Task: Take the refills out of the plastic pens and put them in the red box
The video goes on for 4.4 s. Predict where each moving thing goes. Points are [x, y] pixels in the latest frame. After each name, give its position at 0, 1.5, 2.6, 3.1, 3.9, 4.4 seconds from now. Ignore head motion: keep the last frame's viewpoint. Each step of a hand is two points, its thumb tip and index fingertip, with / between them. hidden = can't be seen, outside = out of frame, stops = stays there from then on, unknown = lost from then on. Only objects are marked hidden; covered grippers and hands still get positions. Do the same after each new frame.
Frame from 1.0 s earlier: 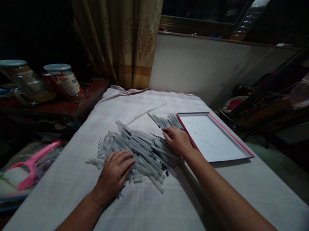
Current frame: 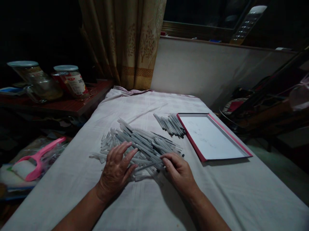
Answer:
translucent grey plastic pen: [151, 164] [153, 158] [150, 155] [151, 154] [155, 157] [145, 148]
left hand: [133, 162]/[136, 152] [143, 165]/[143, 163] [140, 162]/[139, 160] [137, 160]/[140, 155] [137, 160]/[141, 155] [131, 156]/[134, 150]
right hand: [164, 159]/[160, 161] [168, 160]/[165, 160] [180, 152]/[178, 153] [185, 153]/[180, 150] [170, 159]/[168, 161] [172, 155]/[171, 156]

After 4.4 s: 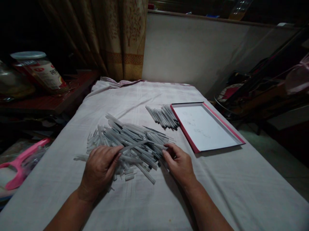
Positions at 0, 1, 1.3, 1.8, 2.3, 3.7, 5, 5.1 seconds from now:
translucent grey plastic pen: [132, 146] [140, 165] [138, 165] [151, 141] hidden hidden hidden hidden
translucent grey plastic pen: hidden hidden hidden hidden hidden [140, 152] [134, 157] [134, 157]
left hand: [119, 156]/[122, 149] [129, 168]/[125, 174] [126, 166]/[119, 176] [108, 146]/[108, 151] [114, 147]/[116, 139] [122, 160]/[123, 153] [116, 159]/[118, 158] [116, 159]/[118, 159]
right hand: [164, 150]/[163, 150] [157, 159]/[158, 172] [155, 161]/[153, 170] [166, 146]/[162, 146] [160, 132]/[158, 132] [160, 147]/[159, 150] [155, 157]/[154, 153] [156, 156]/[154, 153]

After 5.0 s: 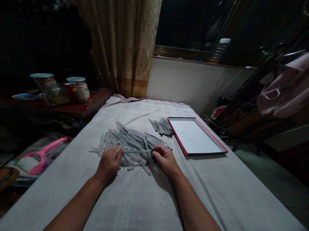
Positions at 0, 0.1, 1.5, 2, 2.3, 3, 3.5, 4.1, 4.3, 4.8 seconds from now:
translucent grey plastic pen: [136, 151] [136, 152] [133, 148] [138, 153] [140, 154] [131, 144] [139, 150] [142, 152] [156, 139] hidden
left hand: [123, 151]/[123, 153] [123, 151]/[123, 154] [121, 149]/[121, 153] [126, 153]/[126, 153] [126, 153]/[126, 154] [118, 146]/[119, 146] [126, 153]/[128, 151] [130, 154]/[129, 157] [116, 145]/[118, 154] [122, 146]/[122, 145]
right hand: [153, 152]/[152, 151] [153, 151]/[152, 151] [165, 144]/[164, 145] [167, 153]/[164, 154] [156, 154]/[155, 159] [159, 149]/[160, 154] [152, 144]/[152, 159] [155, 146]/[155, 156] [167, 142]/[163, 146] [159, 147]/[157, 147]

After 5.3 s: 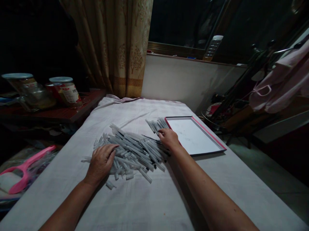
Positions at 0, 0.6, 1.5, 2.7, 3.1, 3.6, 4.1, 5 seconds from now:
translucent grey plastic pen: [151, 126] [148, 127] [138, 154] [138, 156] [138, 155] [138, 157] [138, 156] [124, 145]
left hand: [115, 151]/[118, 146] [114, 149]/[118, 145] [128, 159]/[129, 157] [128, 162]/[129, 161] [128, 162]/[129, 160] [127, 161]/[128, 162] [127, 162]/[128, 159] [113, 149]/[113, 147]
right hand: [160, 133]/[158, 133] [155, 131]/[154, 131] [151, 154]/[151, 157] [153, 156]/[151, 157] [153, 158]/[151, 156] [168, 147]/[167, 148] [170, 148]/[167, 150] [165, 147]/[162, 151]

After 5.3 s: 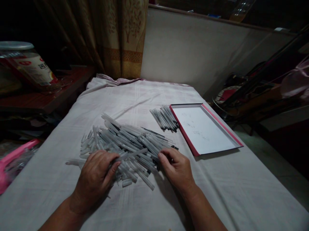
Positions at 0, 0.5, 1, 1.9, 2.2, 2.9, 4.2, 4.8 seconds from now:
translucent grey plastic pen: [131, 155] [139, 168] [149, 148] hidden hidden hidden hidden hidden
translucent grey plastic pen: hidden hidden hidden hidden hidden [147, 138] [136, 162] [136, 162]
left hand: [118, 164]/[119, 158] [128, 172]/[127, 169] [102, 150]/[104, 149] [107, 152]/[111, 143] [108, 153]/[112, 144] [110, 155]/[111, 143] [119, 167]/[121, 164] [119, 167]/[121, 165]
right hand: [160, 155]/[158, 158] [151, 161]/[158, 177] [164, 150]/[162, 154] [164, 128]/[166, 130] [162, 129]/[164, 128] [156, 143]/[154, 144] [154, 157]/[154, 155] [154, 158]/[152, 158]

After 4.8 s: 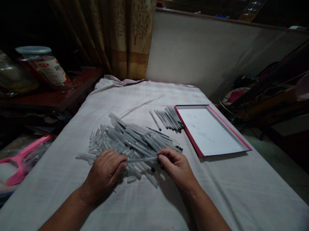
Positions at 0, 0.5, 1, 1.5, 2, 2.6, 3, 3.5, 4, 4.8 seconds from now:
translucent grey plastic pen: [141, 160] [141, 158] [137, 156] [140, 158] [141, 158] [117, 135] [145, 161] [142, 165] hidden hidden
small black pen end cap: hidden [160, 155] [179, 150] [184, 152] [189, 156] [189, 156] [189, 156] [189, 156] [189, 156] hidden
left hand: [125, 163]/[126, 162] [122, 161]/[124, 162] [124, 160]/[125, 157] [124, 162]/[125, 159] [124, 162]/[126, 158] [103, 146]/[105, 140] [129, 165]/[134, 160] [122, 166]/[118, 173] [110, 142]/[112, 135] [107, 145]/[110, 138]
right hand: [158, 157]/[156, 156] [163, 156]/[161, 155] [181, 147]/[178, 150] [169, 151]/[165, 156] [158, 156]/[160, 168] [173, 147]/[171, 153] [161, 156]/[164, 171] [161, 156]/[165, 168] [161, 149]/[159, 150] [163, 127]/[163, 128]

